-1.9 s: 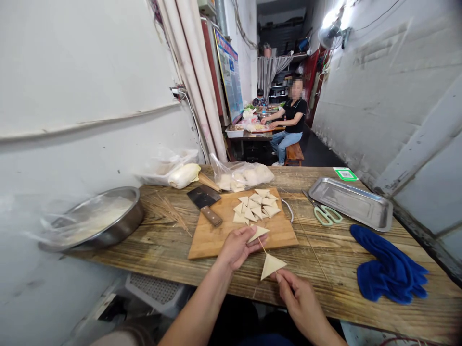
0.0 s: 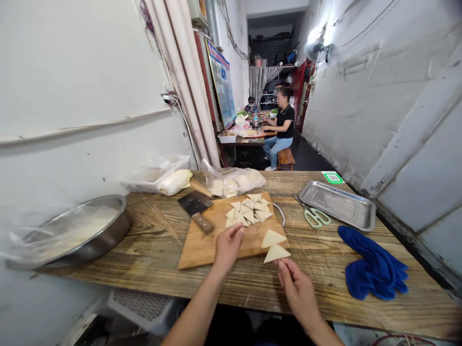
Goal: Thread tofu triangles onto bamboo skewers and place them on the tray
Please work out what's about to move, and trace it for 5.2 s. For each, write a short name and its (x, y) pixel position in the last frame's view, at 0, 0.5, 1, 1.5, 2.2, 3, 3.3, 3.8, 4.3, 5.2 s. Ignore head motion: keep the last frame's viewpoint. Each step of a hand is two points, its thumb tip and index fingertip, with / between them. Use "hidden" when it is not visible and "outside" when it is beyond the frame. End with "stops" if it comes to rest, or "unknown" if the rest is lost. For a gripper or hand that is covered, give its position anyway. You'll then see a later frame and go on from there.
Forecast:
bamboo skewer with tofu: (276, 253) (277, 254) (267, 258) (267, 260) (263, 265) (262, 268) (262, 268) (264, 270) (263, 272) (262, 256)
tofu triangle: (272, 238) (273, 240) (262, 246) (262, 247) (256, 253) (255, 254) (256, 254) (258, 255) (257, 255) (257, 242)
tofu triangle: (232, 222) (244, 220) (236, 219) (240, 222) (243, 227) (244, 230) (246, 231) (250, 231) (248, 232) (251, 231)
left hand: (246, 228)/(245, 223) (248, 224)/(247, 220) (237, 222)/(237, 219) (240, 223)/(240, 216) (241, 226)/(242, 224) (242, 228)/(242, 226) (244, 229)/(244, 228) (248, 232)/(249, 228) (245, 228)/(248, 228) (241, 223)/(252, 226)
right hand: (279, 265)/(273, 264) (281, 264)/(274, 263) (272, 268)/(266, 272) (272, 271)/(266, 275) (267, 275)/(261, 281) (266, 279)/(260, 283) (267, 278)/(260, 283) (269, 281)/(262, 286) (269, 283)/(262, 286) (267, 269)/(260, 269)

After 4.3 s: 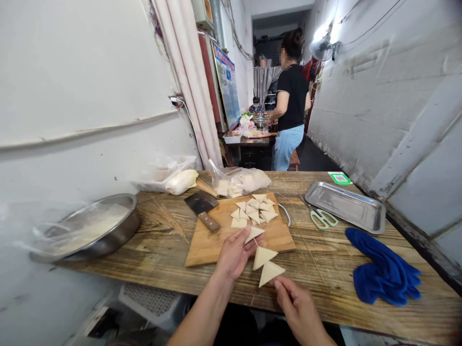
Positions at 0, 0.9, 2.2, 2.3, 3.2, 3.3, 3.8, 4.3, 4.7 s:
bamboo skewer with tofu: (270, 272) (268, 256) (296, 228) (314, 210) (333, 198) stops
tofu triangle: (263, 256) (263, 243) (289, 217) (308, 201) (329, 193) stops
tofu triangle: (254, 233) (258, 231) (284, 207) (303, 193) (326, 189) stops
bamboo skewer: (313, 260) (313, 260) hidden hidden hidden hidden (328, 249) (324, 257) (328, 257)
tofu triangle: hidden hidden hidden hidden (239, 223) (239, 223) (239, 223) (249, 218) (255, 215)
right hand: (275, 284)/(268, 286) (273, 270)/(266, 269) (313, 250)/(306, 251) (328, 231)/(322, 234) (316, 233)/(321, 237) (312, 244)/(316, 244) (326, 245)/(326, 246) (320, 257)/(313, 254) (323, 257)/(316, 252)

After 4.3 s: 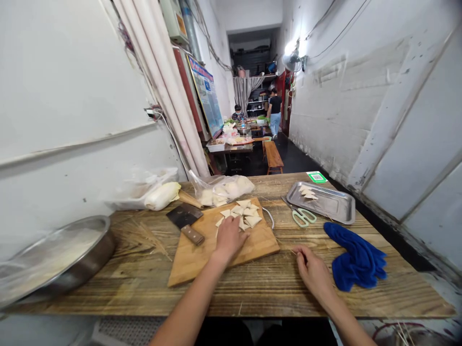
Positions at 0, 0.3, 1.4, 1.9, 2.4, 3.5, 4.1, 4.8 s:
bamboo skewer: (299, 253) (300, 252) (280, 271) (282, 268) (276, 267) (256, 278) (254, 279) (255, 282)
tofu triangle: (233, 225) (239, 221) (219, 237) (235, 231) (225, 232) (230, 242) (233, 243) (237, 245)
left hand: (246, 232)/(243, 219) (241, 226)/(243, 220) (228, 227)/(228, 226) (236, 237)/(239, 228) (230, 234)/(229, 226) (228, 239)/(228, 237) (230, 239)/(229, 238) (235, 242)/(235, 242)
right hand: (300, 253)/(295, 252) (303, 253)/(297, 250) (279, 270)/(272, 266) (282, 269)/(275, 267) (278, 270)/(270, 264) (263, 286)/(254, 277) (260, 289)/(251, 279) (261, 291)/(251, 280)

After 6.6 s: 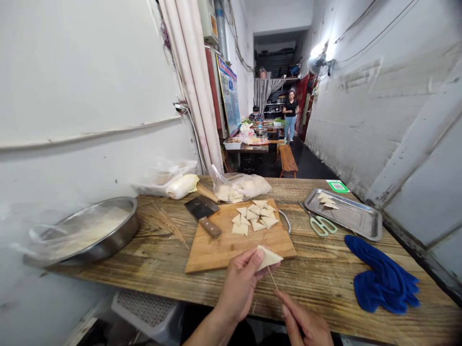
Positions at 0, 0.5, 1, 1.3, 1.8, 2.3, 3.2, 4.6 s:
bamboo skewer: (276, 287) (282, 282) (293, 276) (295, 277) (289, 275) (285, 278) (270, 277) (268, 276)
tofu triangle: (269, 258) (286, 277) (290, 267) (292, 269) (286, 267) (282, 269) (267, 272) (265, 271)
tofu triangle: (257, 226) (257, 226) (257, 226) (262, 227) (256, 239) (252, 237) (247, 239) (251, 234)
left hand: (263, 252)/(270, 251) (281, 269)/(290, 267) (260, 235)/(263, 227) (256, 230)/(262, 227) (258, 242)/(253, 236) (251, 241)/(251, 237) (246, 235)/(247, 237) (251, 234)/(253, 233)
right hand: (284, 314)/(271, 294) (286, 294)/(277, 289) (295, 284)/(287, 280) (297, 285)/(289, 281) (291, 280)/(283, 279) (286, 282)/(279, 281) (273, 282)/(268, 290) (271, 287)/(264, 280)

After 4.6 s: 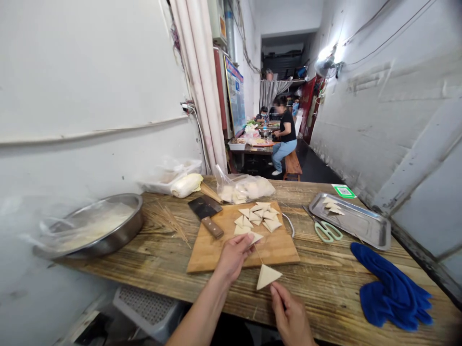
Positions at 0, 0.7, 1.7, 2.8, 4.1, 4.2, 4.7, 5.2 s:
bamboo skewer: (270, 282) (271, 286) (272, 279) (313, 266) (302, 272) (290, 280) (283, 282) (270, 284)
tofu triangle: (267, 276) (269, 280) (270, 273) (312, 262) (300, 267) (288, 274) (281, 276) (268, 279)
tofu triangle: (255, 237) (262, 246) (267, 252) (308, 247) (296, 251) (283, 258) (276, 261) (261, 264)
tofu triangle: hidden hidden (269, 215) (275, 214) (247, 233) stops
left hand: (255, 237)/(256, 236) (260, 244)/(265, 242) (265, 247)/(269, 245) (276, 227)/(276, 225) (246, 241)/(237, 240) (246, 239)/(235, 241) (246, 237)/(244, 234) (246, 235)/(246, 235)
right hand: (274, 293)/(267, 285) (275, 297)/(268, 284) (275, 290)/(270, 278) (316, 273)/(308, 270) (307, 281)/(296, 277) (295, 287)/(286, 283) (288, 288)/(278, 285) (274, 292)/(266, 289)

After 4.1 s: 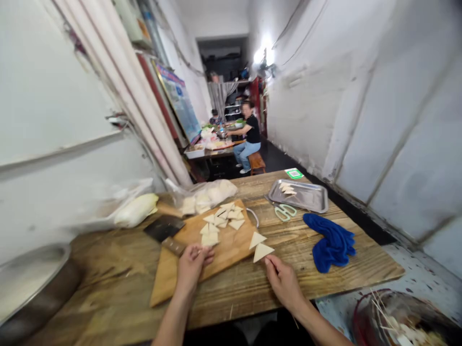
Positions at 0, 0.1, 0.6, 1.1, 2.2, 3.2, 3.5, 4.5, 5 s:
bamboo skewer: (264, 256) (255, 267) (250, 271) (239, 279) (236, 276) (231, 276) (230, 274) stops
tofu triangle: (262, 252) (253, 262) (248, 267) (237, 275) (232, 272) (228, 271) stops
tofu triangle: (256, 239) (246, 250) (240, 256) (228, 264) (225, 262) (222, 260) stops
left hand: (209, 248)/(202, 251) (209, 246)/(199, 253) (211, 244)/(209, 242) (211, 242)/(212, 242) (211, 243)/(212, 242) (211, 241)/(212, 240) (212, 242)/(213, 240) stops
right hand: (268, 262)/(261, 262) (260, 271)/(253, 271) (254, 275)/(247, 276) (243, 284)/(237, 285) (238, 280)/(233, 282) (233, 279)/(230, 286) (232, 277)/(229, 284) (232, 278)/(227, 279) (230, 279)/(226, 278)

